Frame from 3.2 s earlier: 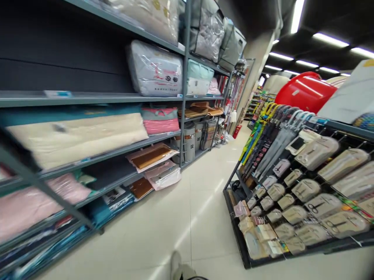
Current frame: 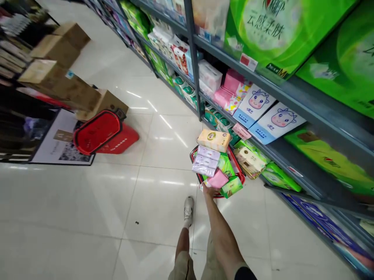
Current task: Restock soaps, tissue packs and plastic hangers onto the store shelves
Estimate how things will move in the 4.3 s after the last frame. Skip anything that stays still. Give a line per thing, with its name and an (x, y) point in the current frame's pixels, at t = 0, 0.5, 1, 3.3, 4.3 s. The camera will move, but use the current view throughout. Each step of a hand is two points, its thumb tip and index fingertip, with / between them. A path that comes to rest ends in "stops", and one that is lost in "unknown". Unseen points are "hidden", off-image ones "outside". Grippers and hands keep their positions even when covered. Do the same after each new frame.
pink tissue pack with colorful patterned end: hidden hidden outside (169, 109) (229, 94)

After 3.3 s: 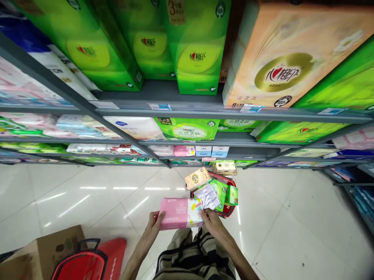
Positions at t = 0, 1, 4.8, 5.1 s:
pink tissue pack with colorful patterned end: (181, 213) (183, 150) stops
right hand: (201, 208)/(199, 216) (191, 154)/(194, 149) unknown

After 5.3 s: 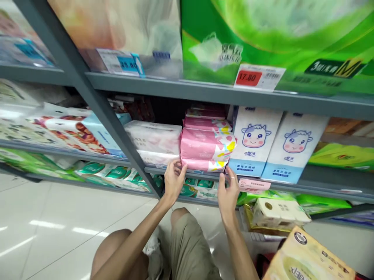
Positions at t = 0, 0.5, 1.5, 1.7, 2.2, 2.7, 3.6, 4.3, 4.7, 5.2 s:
left hand: (185, 167)/(182, 164) (182, 170)/(182, 166) (184, 174)/(183, 164) (184, 175)/(183, 163) (182, 173)/(181, 161) (188, 177)/(187, 158) (181, 148)/(178, 137) (184, 169)/(183, 165) (181, 169)/(182, 162) (189, 173)/(188, 159)
right hand: (224, 177)/(226, 169) (233, 194)/(230, 188) (214, 177)/(224, 166) (212, 177)/(226, 167) (219, 176)/(228, 163) (215, 171)/(225, 157) (191, 154)/(193, 139) (227, 174)/(230, 167) (221, 171)/(230, 163) (218, 168)/(228, 156)

